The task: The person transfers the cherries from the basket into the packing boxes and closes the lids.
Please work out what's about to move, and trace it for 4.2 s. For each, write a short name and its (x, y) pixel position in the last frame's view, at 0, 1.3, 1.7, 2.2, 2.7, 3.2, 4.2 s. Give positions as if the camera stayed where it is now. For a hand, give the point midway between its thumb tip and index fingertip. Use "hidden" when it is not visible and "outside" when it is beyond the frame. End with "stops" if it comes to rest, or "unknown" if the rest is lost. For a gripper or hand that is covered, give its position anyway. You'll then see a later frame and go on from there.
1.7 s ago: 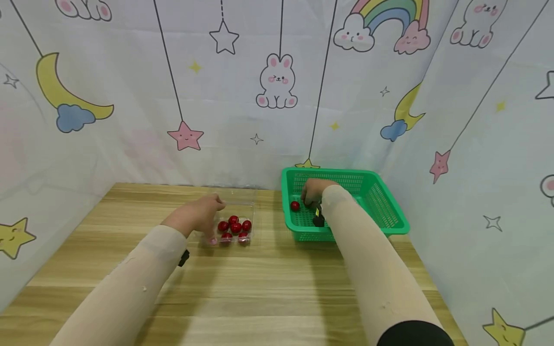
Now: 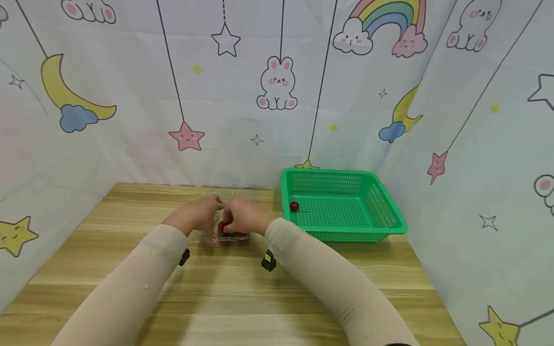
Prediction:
red cherry: (294, 206) (294, 206) (294, 206) (294, 206) (295, 205) (296, 205) (250, 197)
right hand: (223, 227) (278, 176) (291, 182) (290, 198) (286, 206) (288, 204) (244, 198)

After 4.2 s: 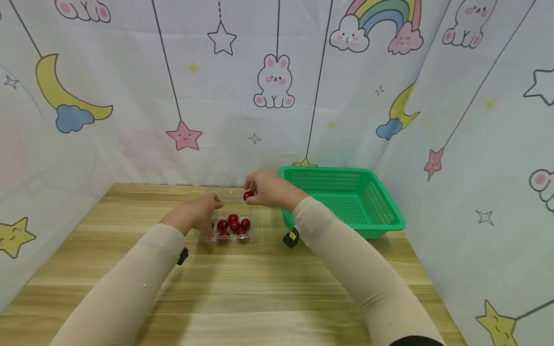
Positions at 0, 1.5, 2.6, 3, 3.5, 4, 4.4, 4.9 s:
left hand: (219, 220) (219, 218) (199, 203) (199, 203) (198, 187) (201, 188) (201, 201) (198, 208)
right hand: (242, 197) (248, 202) (248, 203) (248, 203) (249, 201) (252, 201) (256, 198) (253, 204)

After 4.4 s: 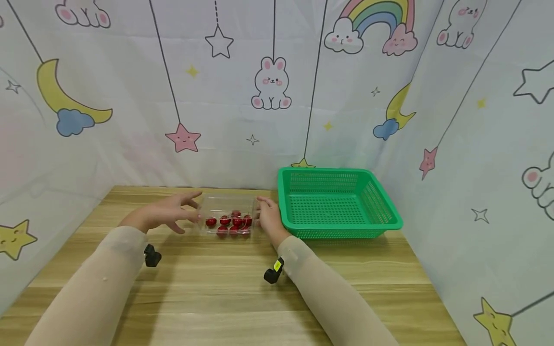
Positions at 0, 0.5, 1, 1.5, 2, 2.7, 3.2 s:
right hand: (255, 199) (252, 205) (252, 205) (251, 205) (250, 209) stops

